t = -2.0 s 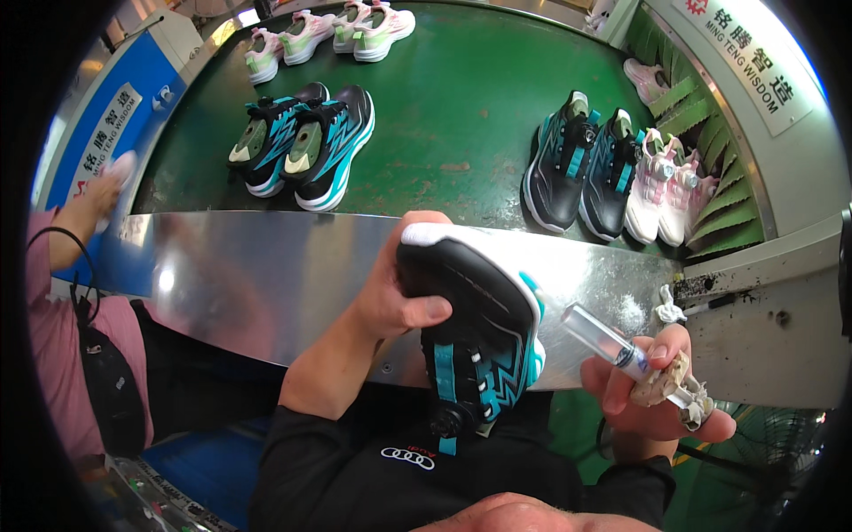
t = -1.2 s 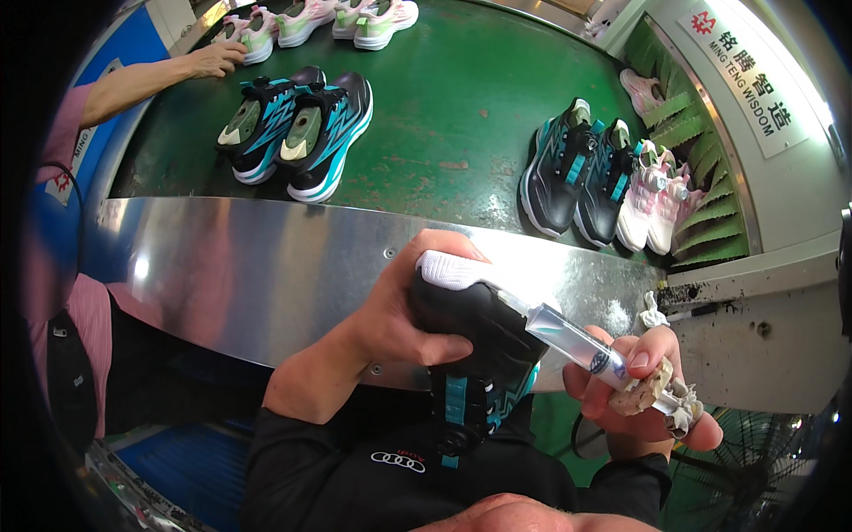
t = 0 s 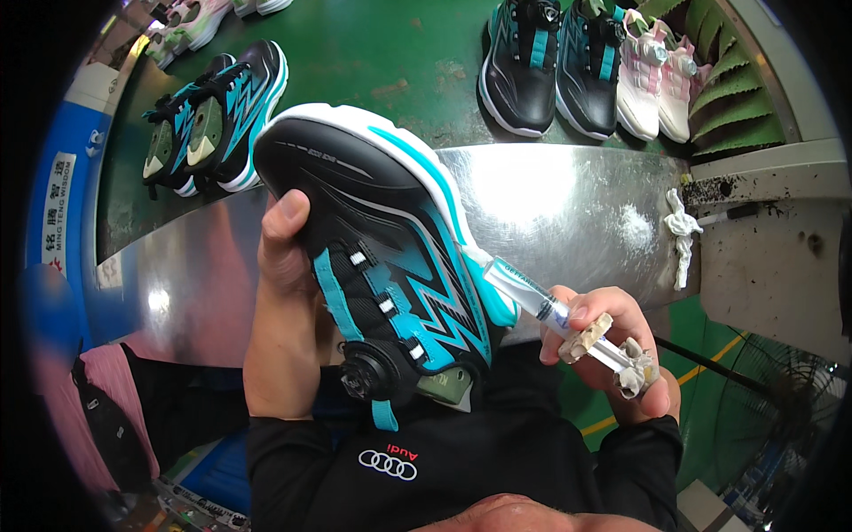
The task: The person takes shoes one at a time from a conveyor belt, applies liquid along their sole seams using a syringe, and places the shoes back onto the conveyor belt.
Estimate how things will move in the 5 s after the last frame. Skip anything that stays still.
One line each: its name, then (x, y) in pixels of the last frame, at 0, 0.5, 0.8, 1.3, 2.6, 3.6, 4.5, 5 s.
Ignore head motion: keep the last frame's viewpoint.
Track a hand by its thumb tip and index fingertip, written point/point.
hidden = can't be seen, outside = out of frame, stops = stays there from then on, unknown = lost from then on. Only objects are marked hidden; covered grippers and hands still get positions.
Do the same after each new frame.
clear syringe with wrapped plunger: (559, 319) (563, 358) (564, 368) (554, 362) (517, 364) (622, 441) (596, 414) (634, 347)
black and teal sneaker: (386, 259) (391, 255) (386, 259) (363, 272) (375, 311) (465, 300) (504, 256) (430, 303)
left hand: (291, 195)/(338, 140) (283, 161)/(332, 137) (275, 152)/(320, 134) (266, 166)/(296, 163) (355, 430)/(357, 367) (515, 371)/(541, 353) (549, 312)/(588, 303) (462, 408)/(494, 362)
right hand: (668, 427)/(568, 316) (651, 452)/(571, 365) (642, 455)/(571, 373) (620, 446)/(560, 370) (551, 469)/(524, 374) outside/(626, 464) (563, 473)/(582, 437) (575, 421)/(625, 364)

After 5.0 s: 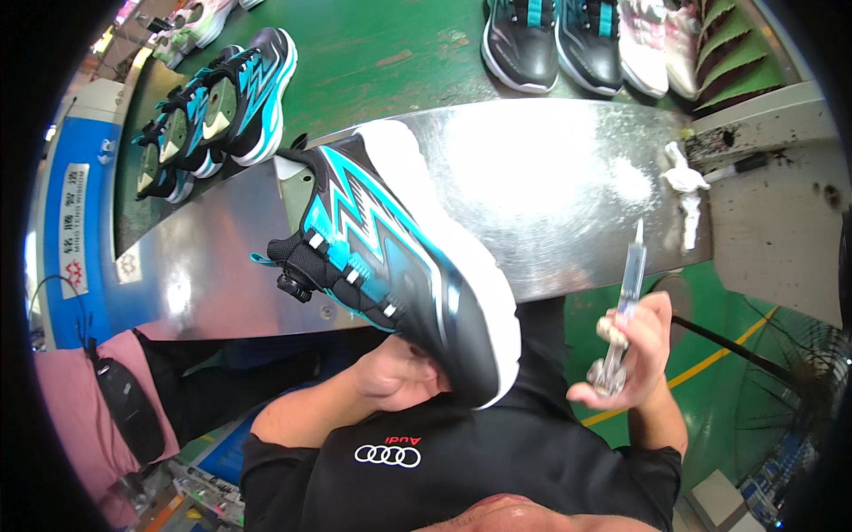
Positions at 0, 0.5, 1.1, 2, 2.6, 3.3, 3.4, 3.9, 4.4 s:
clear syringe with wrapped plunger: (626, 306) (593, 259) (612, 247) (619, 226) (613, 230) (482, 220) (475, 218) (472, 223) (465, 225)
black and teal sneaker: (399, 259) (389, 260) (401, 250) (411, 236) (388, 252) (362, 237) (359, 232) (376, 235) (377, 243)
left hand: (431, 368)/(471, 323) (430, 381)/(456, 327) (471, 363)/(494, 332) (503, 368)/(517, 363) (424, 385)/(448, 338) (343, 388)/(358, 330) (342, 390)/(357, 333) (351, 390)/(352, 334) (352, 388)/(348, 332)
right hand: (563, 391)/(614, 324) (547, 337)/(585, 271) (571, 318)/(610, 247) (588, 291)/(627, 224) (576, 309)/(621, 217) (442, 362)/(477, 216) (442, 360)/(476, 216) (436, 354)/(472, 217) (432, 356)/(463, 217)

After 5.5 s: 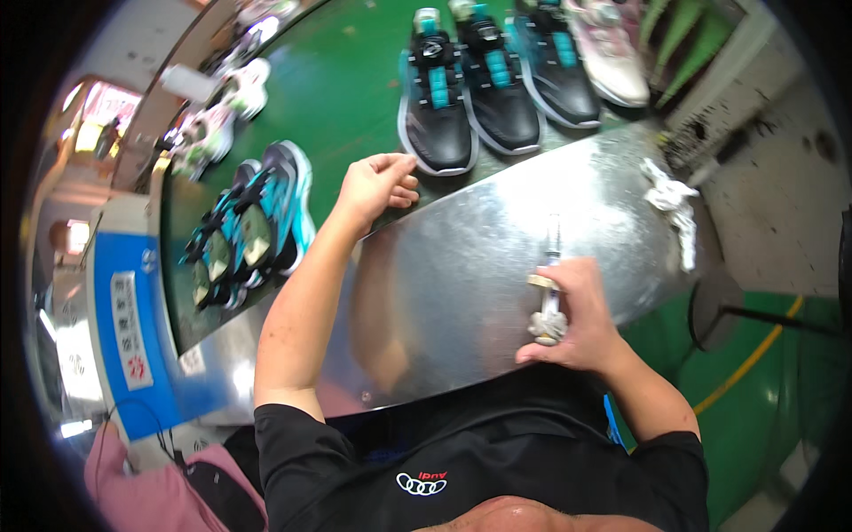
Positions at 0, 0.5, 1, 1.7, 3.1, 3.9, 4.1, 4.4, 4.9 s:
clear syringe with wrapped plunger: (550, 273) (557, 269) (571, 268) (626, 272) (377, 380) (413, 361) (425, 347) (438, 335) (459, 342)
black and teal sneaker: (273, 213) (290, 200) (345, 272) (402, 251) (339, 369) (329, 352) (333, 339) (341, 327) (356, 317)
left hand: (406, 160)/(409, 168) (302, 233)/(264, 214) (375, 335)/(318, 290) (342, 194)/(343, 194) (353, 374)/(307, 297) (318, 356)/(294, 277) (300, 341)/(289, 262) (285, 323)/(294, 252) (265, 298)/(295, 252)
right hand: (517, 357)/(541, 275) (529, 350)/(550, 273) (556, 338)/(573, 255) (624, 323)/(631, 253) outside/(351, 394) (547, 499)/(399, 364) (565, 472)/(411, 352) (570, 441)/(435, 335) (568, 436)/(460, 341)

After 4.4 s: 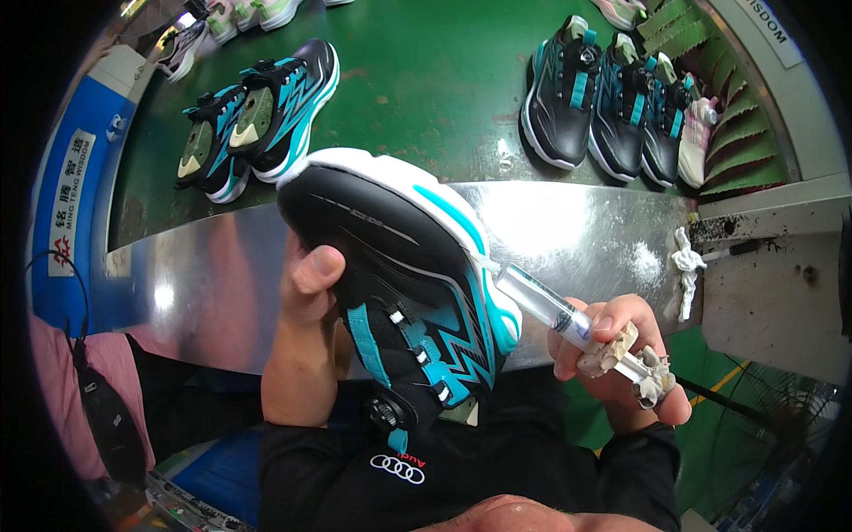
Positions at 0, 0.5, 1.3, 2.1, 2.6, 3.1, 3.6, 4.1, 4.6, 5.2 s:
clear syringe with wrapped plunger: (574, 327) (556, 338) (564, 384) (543, 363) (515, 362) (520, 375) (515, 404) (559, 451) (616, 465) (612, 450)
black and teal sneaker: (406, 286) (409, 272) (406, 282) (372, 301) (362, 319) (407, 332) (417, 337) (433, 348) (488, 349) (511, 334)
left hand: (327, 255)/(356, 163) (285, 209)/(345, 165) (292, 175)/(338, 158) (247, 247)/(280, 237) (241, 368)/(255, 339) (339, 438)/(339, 385) (381, 455)/(393, 392) (423, 448)/(453, 406) (507, 405)/(535, 377) (541, 370)/(564, 349)
right hand: (687, 429)/(589, 326) (657, 433)/(570, 337) (642, 458)/(571, 389) (593, 447)/(549, 367) (546, 449)/(524, 368) (547, 465)/(525, 383) (555, 498)/(522, 412) outside/(562, 461) outside/(619, 484) outside/(606, 474)

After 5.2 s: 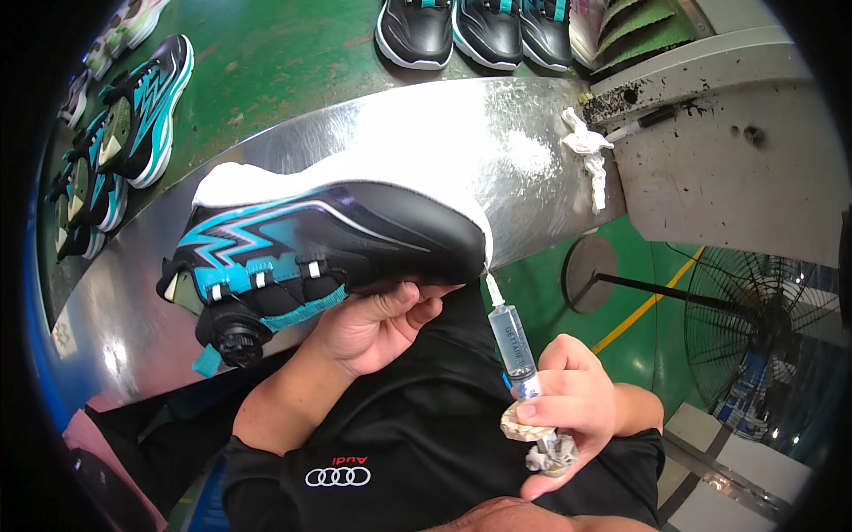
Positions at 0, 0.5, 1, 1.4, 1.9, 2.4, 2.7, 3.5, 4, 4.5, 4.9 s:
clear syringe with wrapped plunger: (524, 379) (494, 368) (506, 368) (502, 220) (509, 222) (552, 201) (538, 220) (556, 230) (551, 209) (469, 164) (400, 164)
black and teal sneaker: (330, 253) (313, 224) (295, 226) (261, 283) (384, 6) stops
black and teal sneaker: (146, 113) (146, 113) (146, 113) (146, 113) (146, 113) (172, 88) (165, 89) (254, 200) (242, 172) (159, 269) (124, 273)
left hand: (402, 292)/(425, 261) (387, 276)/(430, 244) (384, 269)/(419, 239) (295, 400)/(306, 340) (308, 97)/(319, 100) (158, 139)/(137, 129) (156, 114)/(143, 96) (179, 190)/(177, 160) (229, 111)/(226, 73) (232, 226)/(208, 134) (235, 266)/(202, 158)
right hand: (524, 490)/(517, 413) (473, 440)/(478, 401) (475, 444)/(491, 400) (468, 296)/(495, 217) (486, 298)/(502, 225) (550, 267)/(550, 217) (542, 287)/(533, 233) (553, 295)/(552, 227) (602, 321)/(553, 192) (726, 297)/(503, 124) (765, 273)/(417, 144)

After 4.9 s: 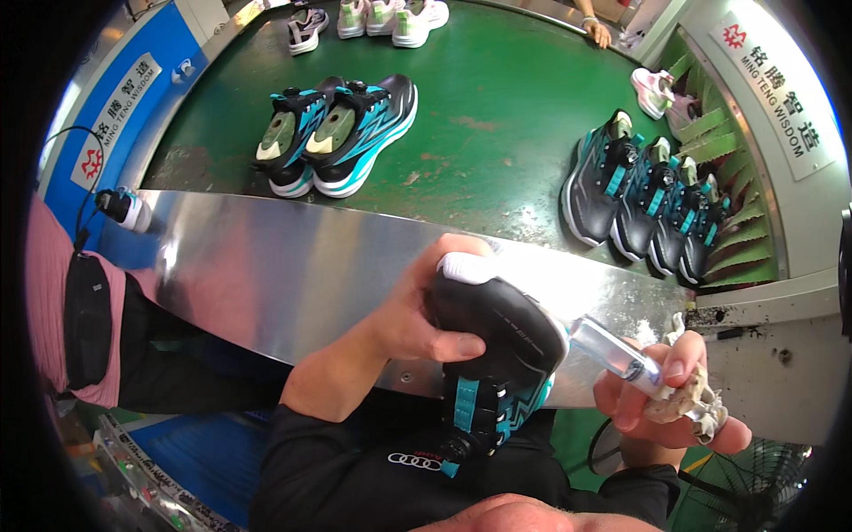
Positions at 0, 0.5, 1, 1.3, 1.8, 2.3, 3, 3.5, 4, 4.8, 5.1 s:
clear syringe with wrapped plunger: (644, 372) (624, 371) (616, 375) (610, 365) (591, 371) (571, 386) (561, 434) (560, 432) (544, 412) (523, 417) (523, 424)
black and teal sneaker: (497, 352) (489, 359) (485, 349) (495, 321) (491, 314) (467, 312) (445, 317) (434, 319) (383, 331) (399, 358) (431, 357)
left hand: (474, 354)/(484, 258) (478, 365)/(494, 267) (463, 348)/(476, 248) (454, 315)/(463, 223) (425, 270)/(454, 214) (388, 222)/(437, 204) (384, 199)/(421, 198) (387, 197)/(421, 200) (299, 257)/(328, 257) (317, 427)/(327, 384) (371, 457)/(388, 410)
right hand: (741, 444)/(668, 379) (740, 445)/(650, 371) (719, 460)/(630, 372) (700, 452)/(618, 364) (657, 469)/(601, 367) (634, 475)/(580, 385) (615, 508)/(566, 438) (609, 499)/(565, 435) (572, 488)/(548, 416) (535, 498)/(528, 425) (542, 518)/(526, 433)

